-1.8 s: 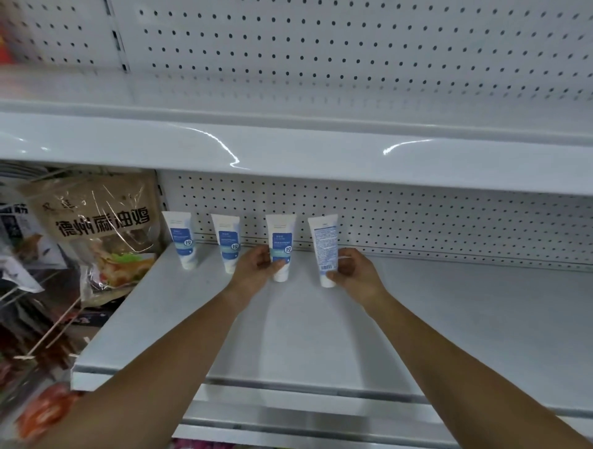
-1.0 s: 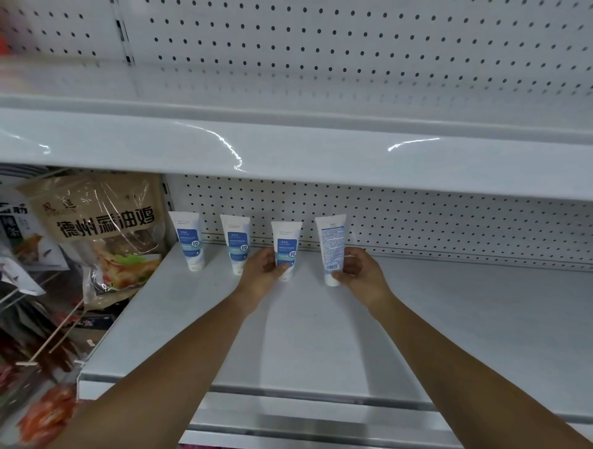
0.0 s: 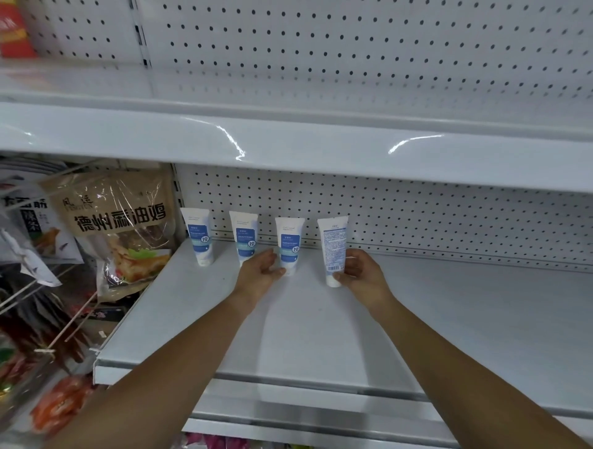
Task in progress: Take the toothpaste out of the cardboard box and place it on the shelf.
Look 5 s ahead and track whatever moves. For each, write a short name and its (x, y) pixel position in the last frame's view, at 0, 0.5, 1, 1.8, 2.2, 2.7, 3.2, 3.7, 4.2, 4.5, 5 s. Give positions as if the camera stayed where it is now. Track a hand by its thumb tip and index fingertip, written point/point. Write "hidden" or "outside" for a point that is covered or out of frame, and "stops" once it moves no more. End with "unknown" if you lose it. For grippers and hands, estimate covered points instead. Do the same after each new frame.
white and blue toothpaste tube: (334, 250) (337, 248) (348, 246) (355, 245) (350, 246) (350, 246) (345, 241) (340, 245) (335, 248) stops
left hand: (283, 273)/(274, 254) (283, 256)/(288, 249) (341, 233)/(335, 218) (352, 230)/(353, 215) (350, 229)/(352, 210) (365, 230)/(352, 217) (343, 227)/(341, 216) (336, 232)/(334, 219) (329, 234)/(331, 222) (325, 237)/(326, 224) (325, 237)/(324, 227)
right hand: (335, 277)/(340, 258) (337, 277)/(345, 257) (348, 273)/(355, 252) (356, 272)/(355, 248) (346, 275)/(343, 255) (340, 270)/(348, 253) (342, 268)/(348, 245) (334, 271)/(341, 250) (331, 273)/(336, 252) stops

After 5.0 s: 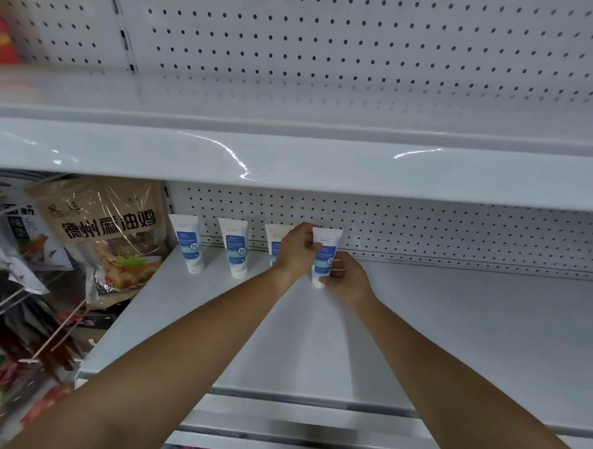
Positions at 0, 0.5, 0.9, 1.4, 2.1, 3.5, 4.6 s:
left hand: (317, 244)/(316, 234) (317, 254)/(310, 259) (316, 271)/(298, 279) (262, 317)/(235, 311) outside outside outside
right hand: (322, 283)/(326, 263) (329, 282)/(334, 266) (350, 282)/(356, 274) (305, 310)/(309, 293) (29, 430)/(55, 402) outside outside

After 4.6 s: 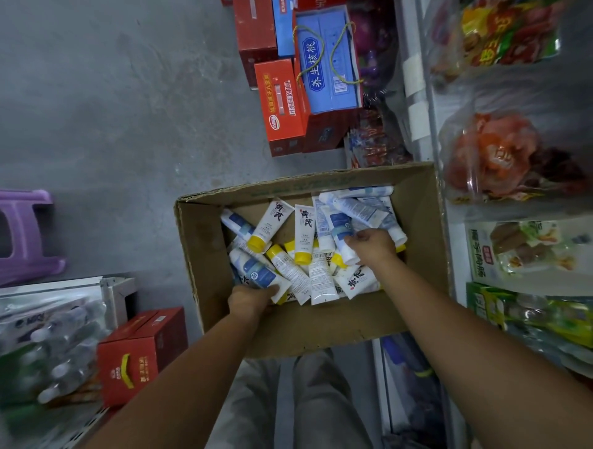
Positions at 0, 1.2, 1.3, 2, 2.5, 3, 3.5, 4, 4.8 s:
white and blue toothpaste tube: (342, 231) (388, 272) (403, 280) outside hidden hidden hidden hidden hidden
white and blue toothpaste tube: (259, 274) (271, 297) (278, 292) (452, 376) hidden hidden hidden hidden hidden
left hand: (281, 286)/(265, 292) (271, 299)/(268, 292) (277, 293)/(276, 287) (488, 386)/(501, 373) unknown
right hand: (344, 237)/(352, 240) (377, 297)/(390, 274) (388, 305)/(403, 281) outside outside unknown

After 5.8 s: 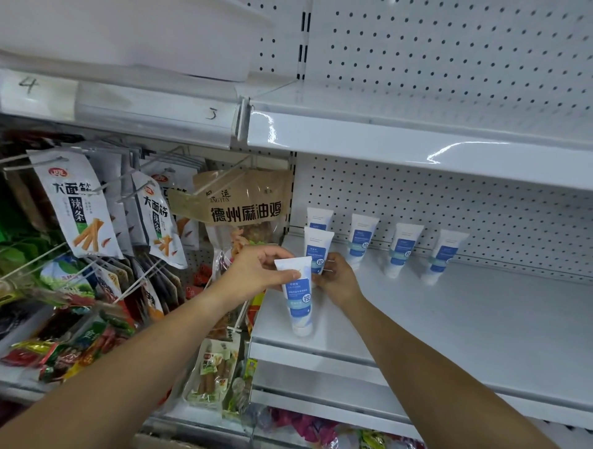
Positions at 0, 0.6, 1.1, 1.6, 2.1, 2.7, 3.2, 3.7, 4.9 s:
white and blue toothpaste tube: (297, 295) (307, 290) (356, 252) (372, 259) (362, 265) (357, 264) stops
left hand: (296, 275)/(298, 264) (309, 272)/(310, 260) (364, 234)/(365, 224) (386, 242)/(385, 232) (374, 249)/(378, 238) (367, 249)/(370, 239) (366, 249)/(370, 240) (367, 252)/(373, 239) (343, 245)/(311, 258)
right hand: (309, 277)/(320, 262) (337, 283)/(342, 264) (370, 296)/(371, 273) (368, 291)/(377, 268) (357, 289)/(366, 272) (354, 288)/(362, 272) (352, 288)/(362, 273) (358, 293)/(363, 274) (384, 240)/(386, 236)

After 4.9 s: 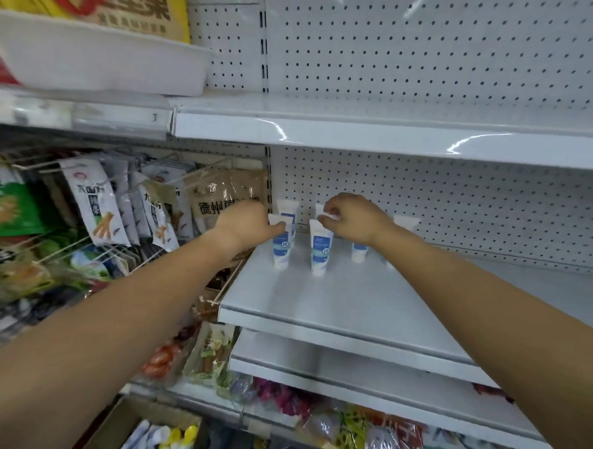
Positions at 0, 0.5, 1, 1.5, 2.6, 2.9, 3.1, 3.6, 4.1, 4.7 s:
left hand: (285, 223)/(260, 233) (159, 276)/(125, 300) (43, 386)/outside outside outside outside outside outside outside outside
right hand: (320, 218)/(327, 216) (196, 261)/(211, 260) (70, 364)/(90, 351) outside/(66, 443) outside outside outside outside outside outside

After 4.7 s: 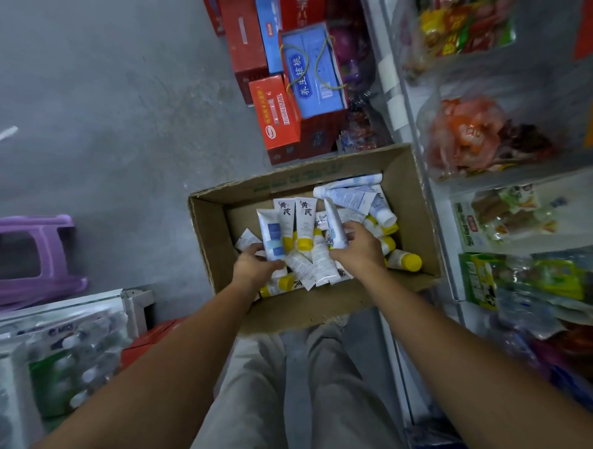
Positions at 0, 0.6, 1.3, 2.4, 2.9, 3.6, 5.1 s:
white and blue toothpaste tube: (335, 223) (391, 242) (569, 409) hidden hidden hidden hidden
white and blue toothpaste tube: (272, 239) (329, 226) (546, 363) hidden hidden hidden hidden
left hand: (287, 264)/(270, 249) (326, 270)/(327, 232) (476, 409)/(539, 369) unknown
right hand: (330, 252)/(340, 229) (389, 273)/(403, 247) outside unknown

